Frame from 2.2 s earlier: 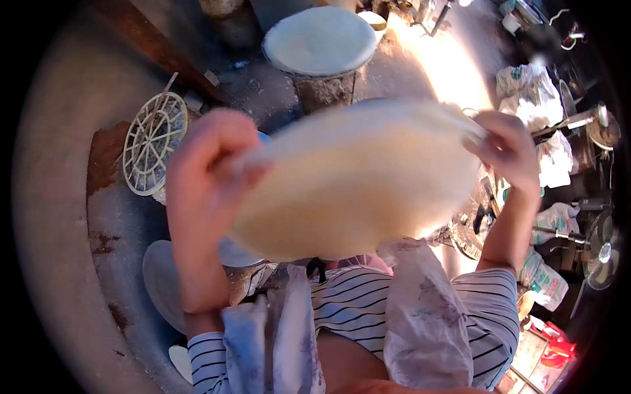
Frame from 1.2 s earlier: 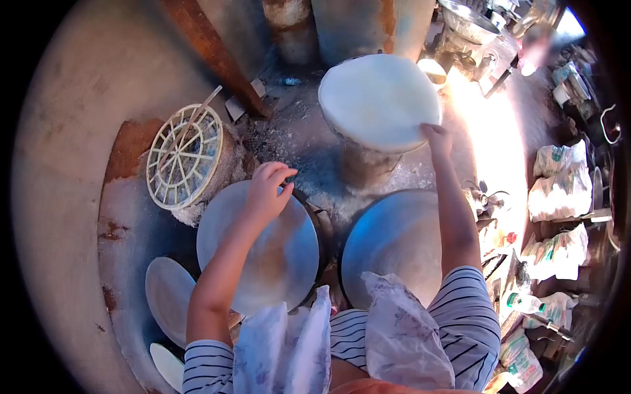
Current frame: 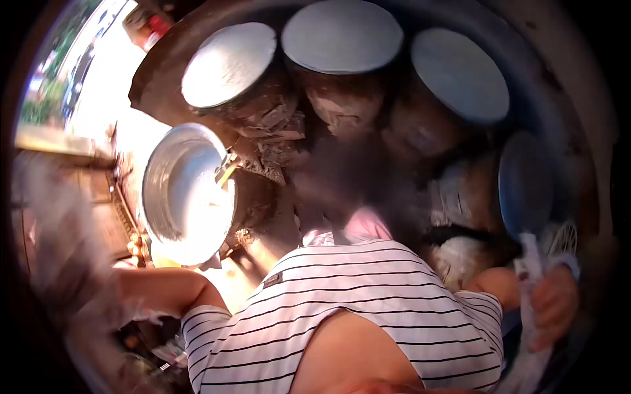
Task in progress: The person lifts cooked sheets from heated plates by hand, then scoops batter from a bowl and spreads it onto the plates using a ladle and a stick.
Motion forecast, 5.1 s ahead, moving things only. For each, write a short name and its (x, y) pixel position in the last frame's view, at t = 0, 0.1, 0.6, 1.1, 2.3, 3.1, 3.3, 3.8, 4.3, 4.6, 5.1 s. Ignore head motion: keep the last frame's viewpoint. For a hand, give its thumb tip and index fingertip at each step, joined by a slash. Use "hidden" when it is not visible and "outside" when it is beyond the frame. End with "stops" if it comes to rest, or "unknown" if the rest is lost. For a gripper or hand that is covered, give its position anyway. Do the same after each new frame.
metal ladle: (223, 169) (223, 169) (223, 169) (218, 185) (231, 178) (215, 203) (183, 204) (201, 195) (201, 191) (202, 181) (85, 200)
flat wooden spreading stick: (227, 175) (227, 175) (227, 175) (213, 164) (185, 177) (189, 153) (189, 152) (188, 170) (189, 159) (200, 172) (94, 185)
left hand: (173, 269)/(178, 236) (199, 225)/(202, 201) (184, 138)/(164, 129) (228, 170)/(220, 178) (232, 165)/(230, 168) (216, 218)/(207, 213) (188, 211)/(181, 208) (198, 193)/(196, 192) (199, 191)/(198, 189) (197, 180)/(198, 187) (84, 206)/(89, 220)
right hand: (484, 309)/(477, 302) (479, 256)/(472, 251) (245, 164)/(234, 161) (225, 156)/(231, 160) (204, 169)/(209, 169) (219, 141)/(219, 142) (217, 134)/(217, 133) (212, 156)/(211, 155) (213, 152)/(211, 148) (223, 172)/(222, 169) (133, 180)/(131, 177)

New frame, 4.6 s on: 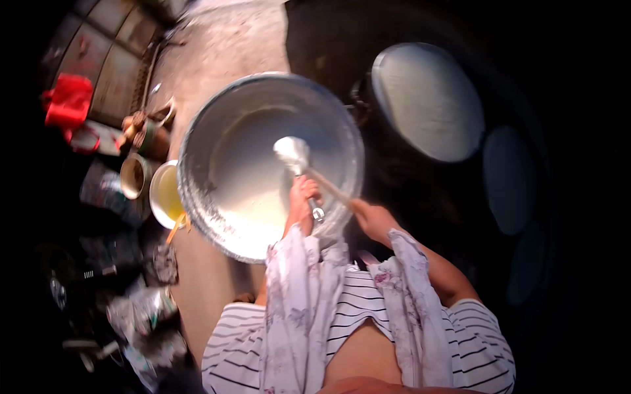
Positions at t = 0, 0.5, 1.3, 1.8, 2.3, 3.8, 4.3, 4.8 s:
metal ladle: (301, 175) (165, 229) (314, 179) (512, 373) (483, 381) (512, 339) (525, 321) (522, 347)
flat wooden spreading stick: (330, 187) (310, 203) (378, 211) (500, 371) (461, 386) (491, 376) (495, 369) (505, 362)
left hand: (300, 173)/(300, 185) (159, 234)/(176, 285) (288, 201)/(288, 214) (512, 370)/(510, 369) (483, 378)/(482, 378) (508, 338)/(512, 338) (526, 316)/(525, 318) (519, 341)/(519, 345)
right hand: (357, 213)/(354, 205) (386, 282)/(358, 244) (382, 269)/(379, 247) (467, 365)/(477, 367) (443, 374)/(445, 376) (469, 372)/(473, 373) (474, 364)/(479, 364) (477, 365)/(485, 363)

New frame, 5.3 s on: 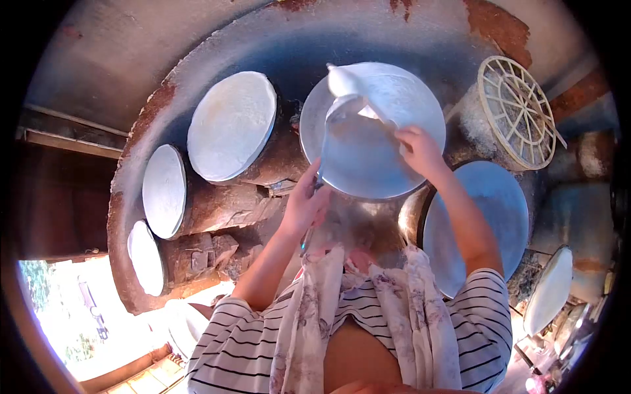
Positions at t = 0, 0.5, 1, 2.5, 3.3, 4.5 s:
metal ladle: (324, 153) (337, 179) (334, 188) (237, 156) (205, 164) (365, 151)
flat wooden spreading stick: (370, 103) (352, 111) (362, 119) (292, 146) (349, 194) (399, 174)
left hand: (328, 189)/(318, 162) (325, 227)/(322, 196) (316, 235)/(317, 204) (237, 186)/(238, 159) (205, 205)/(206, 172) (357, 160)/(369, 157)
right hand: (406, 147)/(397, 135) (408, 146)/(396, 137) (423, 142)/(411, 135) (299, 195)/(307, 180) (334, 241)/(339, 232) (391, 224)/(399, 206)

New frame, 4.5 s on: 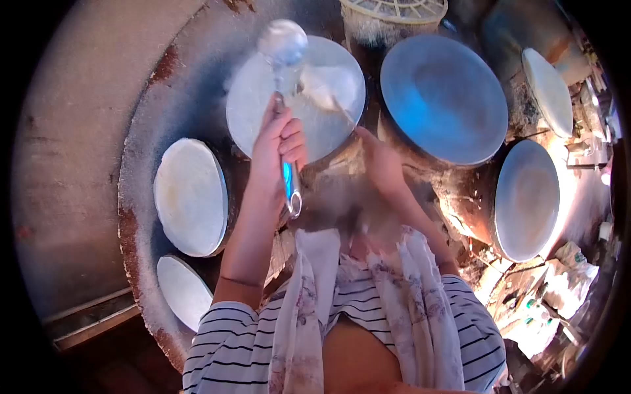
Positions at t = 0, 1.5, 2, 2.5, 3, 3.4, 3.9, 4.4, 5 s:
metal ladle: (280, 98) (231, 115) (505, 130) (482, 81) (440, 54) (408, 30) (419, 41) (417, 38) (420, 33)
flat wooden spreading stick: (337, 106) hidden (499, 159) (516, 114) (492, 93) (478, 75) (482, 67) (475, 59) (443, 99)
left hand: (281, 111)/(287, 99) (223, 118)/(214, 140) (503, 127)/(500, 132) (487, 95)/(480, 78) (445, 65)/(442, 53) (401, 49)/(408, 35) (426, 70)/(416, 48) (431, 75)/(414, 50) (437, 76)/(416, 46)
right hand: (370, 149)/(362, 130) (370, 198)/(363, 184) (474, 198)/(484, 184) (497, 159)/(503, 146) (483, 144)/(484, 130) (480, 122)/(477, 107) (502, 111)/(496, 98) (501, 102)/(493, 90) (488, 112)/(483, 106)

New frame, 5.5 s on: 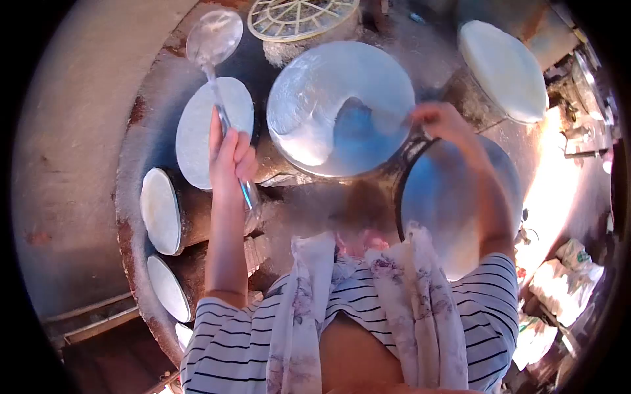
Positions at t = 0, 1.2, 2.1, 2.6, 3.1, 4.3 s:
metal ladle: (219, 100) (147, 196) (296, 134) (303, 134) (318, 167) (271, 370)
flat wooden spreading stick: (365, 136) (308, 166) (414, 144) (372, 144) hidden (212, 336)
left hand: (230, 131)/(222, 106) (175, 215)/(164, 180) (296, 165)/(298, 130) (309, 131)/(308, 128) (317, 155)/(315, 172) (265, 365)/(265, 364)
right hand: (420, 129)/(410, 119) (319, 220)/(326, 208) (407, 200)/(412, 181) (400, 186)/(397, 170) (347, 204)/(348, 183) (237, 333)/(233, 330)

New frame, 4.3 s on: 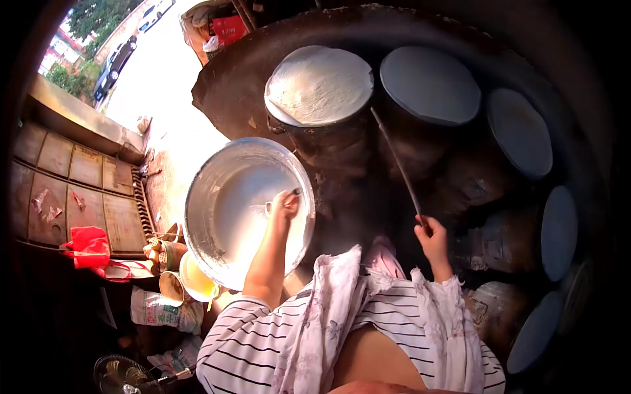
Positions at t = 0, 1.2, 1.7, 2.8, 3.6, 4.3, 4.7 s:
metal ladle: (279, 202) (299, 168) (299, 168) hidden hidden hidden hidden
flat wooden spreading stick: (397, 163) (375, 59) (484, 69) (498, 68) (563, 122) (573, 130) (585, 150)
round pale cooked sheet: (319, 86) (323, 92) (432, 82) (438, 67) (520, 137) (503, 141) (544, 144)
left hand: (283, 190)/(287, 192) (306, 129)/(311, 123) (435, 108)/(440, 100) (448, 83)/(450, 79) (524, 108)/(526, 96) (509, 91)/(504, 88) (553, 113)/(553, 107)
right hand: (416, 226)/(418, 218) (366, 91)/(375, 92) (475, 91)/(482, 91) (492, 75)/(488, 87) (550, 152)/(555, 156) (563, 155)/(568, 162) (572, 152)/(577, 148)

